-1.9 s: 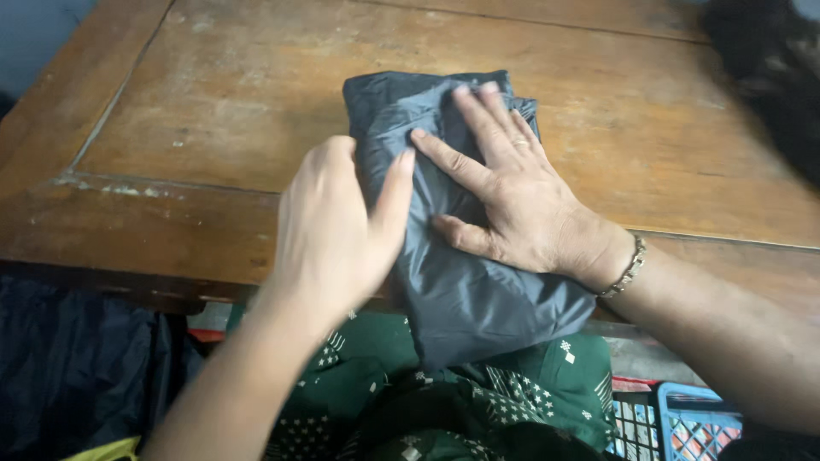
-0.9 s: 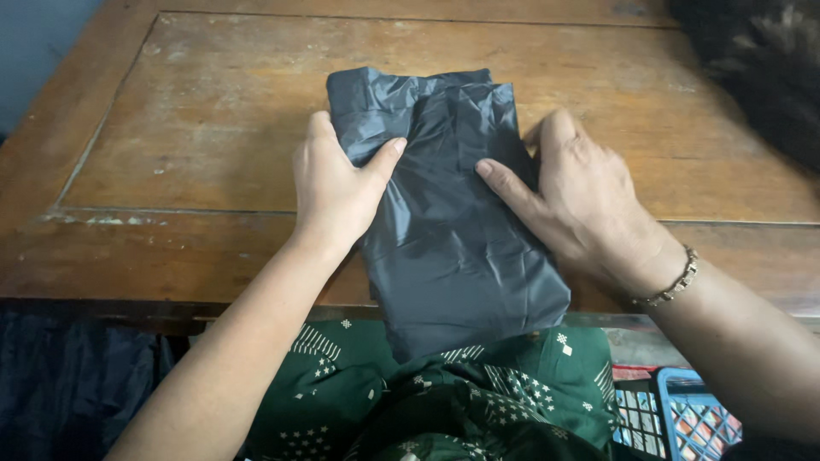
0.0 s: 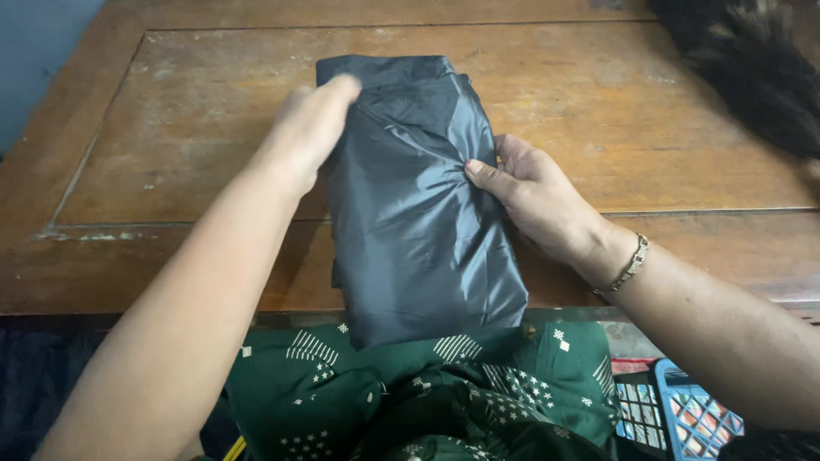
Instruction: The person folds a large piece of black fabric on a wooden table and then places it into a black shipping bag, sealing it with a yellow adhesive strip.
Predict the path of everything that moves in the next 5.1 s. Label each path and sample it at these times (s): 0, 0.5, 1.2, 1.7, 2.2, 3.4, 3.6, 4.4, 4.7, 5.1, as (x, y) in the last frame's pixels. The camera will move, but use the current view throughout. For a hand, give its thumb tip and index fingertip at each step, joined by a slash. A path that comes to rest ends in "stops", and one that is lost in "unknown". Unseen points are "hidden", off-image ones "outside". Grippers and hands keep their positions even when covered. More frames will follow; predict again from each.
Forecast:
folded black fabric: (416, 202) (418, 198) (420, 207) (416, 210) (434, 296) (439, 315) (445, 311) (445, 217) (436, 184) (440, 188)
left hand: (363, 97)/(341, 115) (360, 40)/(309, 18) (478, 167)/(492, 148) (477, 179)/(490, 159) (497, 268)/(506, 228) (456, 253)/(482, 223) (383, 227)/(419, 220) (402, 309)/(360, 263) (382, 216)/(344, 218) (314, 250)/(348, 202)
right hand: (470, 169)/(462, 163) (472, 170)/(463, 168) (478, 175)/(467, 170) (475, 339)/(456, 263) (555, 424)/(505, 372) (488, 363)/(474, 324) (504, 342)/(485, 310) (513, 251)/(523, 275) (494, 194)/(478, 203) (485, 183)/(491, 153)

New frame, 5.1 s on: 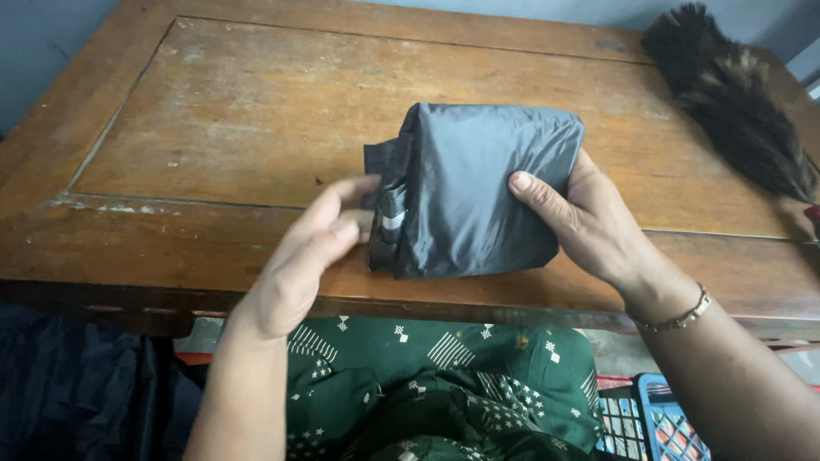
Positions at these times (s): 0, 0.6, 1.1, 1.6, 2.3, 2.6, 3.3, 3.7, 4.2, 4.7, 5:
folded black fabric: (471, 190) (461, 193) (447, 181) (425, 185) (422, 200) (427, 200) (434, 207) (471, 229) (472, 257) (466, 270) (475, 249)
left hand: (360, 233)/(388, 193) (398, 204)/(373, 214) (361, 143)/(332, 120) (382, 109)/(361, 117) (382, 128)/(365, 142) (387, 133)/(364, 143) (418, 184)/(388, 102) (464, 338)/(444, 209) (458, 320)/(448, 316) (417, 280)/(361, 215) (438, 217)/(408, 188)
right hand: (519, 187)/(520, 162) (499, 183)/(496, 160) (443, 171)/(476, 173) (445, 132)/(462, 156) (399, 144)/(410, 132) (403, 166)/(415, 147) (471, 235)/(458, 179) (528, 230)/(503, 214) (552, 319)/(509, 283) (539, 321)/(512, 295) (537, 320)/(504, 294)

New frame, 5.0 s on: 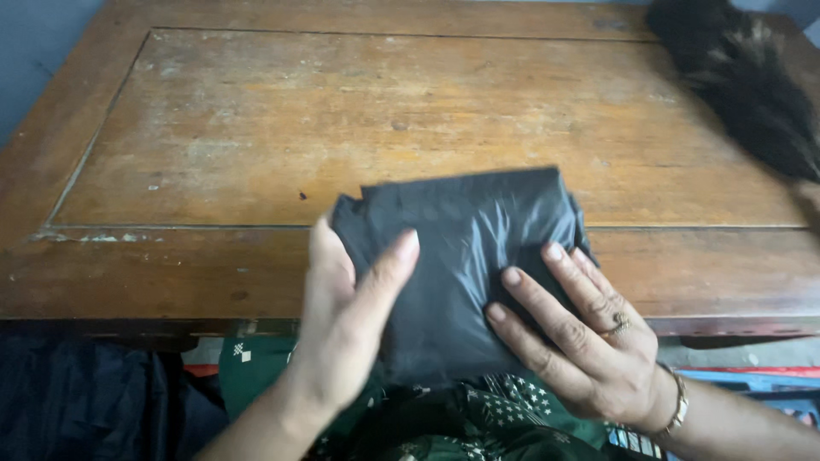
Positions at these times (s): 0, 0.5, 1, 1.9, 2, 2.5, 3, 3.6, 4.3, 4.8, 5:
folded black fabric: (459, 275) (444, 203) (437, 207) (425, 203) (414, 212) (440, 244) (485, 339) (442, 262) (377, 286) (395, 290) (392, 279)
left hand: (413, 249)/(386, 210) (454, 268)/(347, 215) (455, 283)/(340, 215) (447, 288)/(353, 213) (440, 296)/(343, 224) (460, 318)/(354, 246) (483, 367)/(405, 243) (458, 347)/(427, 270) (382, 317)/(434, 326) (364, 382)/(349, 296) (363, 349)/(378, 291)
right hand: (530, 348)/(494, 319) (503, 302)/(480, 285) (510, 175)/(508, 123) (495, 165)/(492, 138) (477, 175)/(481, 123) (440, 190)/(455, 143) (418, 332)/(391, 186) (474, 401)/(478, 115) (536, 389)/(514, 298) (522, 333)/(509, 278) (509, 304)/(521, 190)

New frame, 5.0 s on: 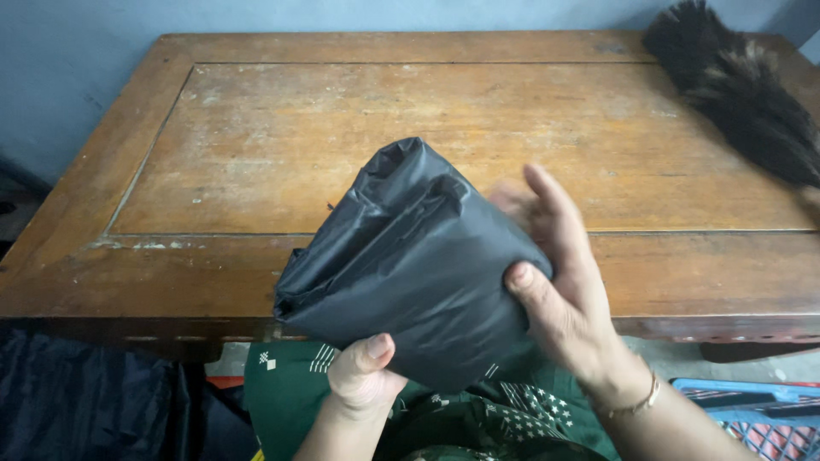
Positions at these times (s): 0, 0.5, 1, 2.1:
folded black fabric: (413, 269) (445, 217) (494, 235) (480, 253)
left hand: (385, 340)/(397, 289) (416, 243)/(322, 183) (482, 293)/(450, 201) (487, 201)/(417, 237)
right hand: (520, 275)/(528, 182) (490, 184)/(494, 163) (485, 297)/(501, 184) (571, 207)/(583, 175)

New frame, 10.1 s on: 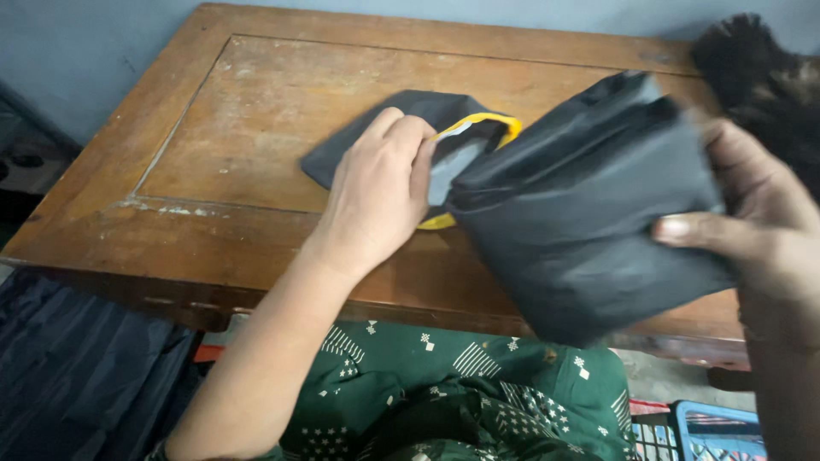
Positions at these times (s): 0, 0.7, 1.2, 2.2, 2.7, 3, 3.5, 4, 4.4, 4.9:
folded black fabric: (592, 207) (584, 302) (615, 307) (598, 331) (603, 338) (602, 349) (592, 336) (579, 310) (502, 238) (495, 270)
black bag with yellow zipper strip: (416, 147) (424, 160) (520, 137) (531, 131) (511, 147) (496, 171) (482, 170) (508, 139) (512, 96) (513, 117)
left hand: (427, 152)/(428, 160) (537, 169)/(531, 190) (604, 206)/(599, 212) (422, 264)/(432, 291) (453, 319)/(441, 324) (460, 357)/(443, 347) (460, 315)/(466, 297) (465, 302)/(425, 215) (499, 230)/(480, 168) (471, 268)/(461, 189)
right hand: (661, 239)/(669, 162) (616, 348)/(610, 243) (664, 352)/(675, 201) (669, 305)/(653, 198) (671, 308)/(658, 201) (665, 316)/(641, 215) (634, 309)/(618, 217) (638, 256)/(679, 189) (556, 221)/(565, 159) (530, 258)/(515, 200)

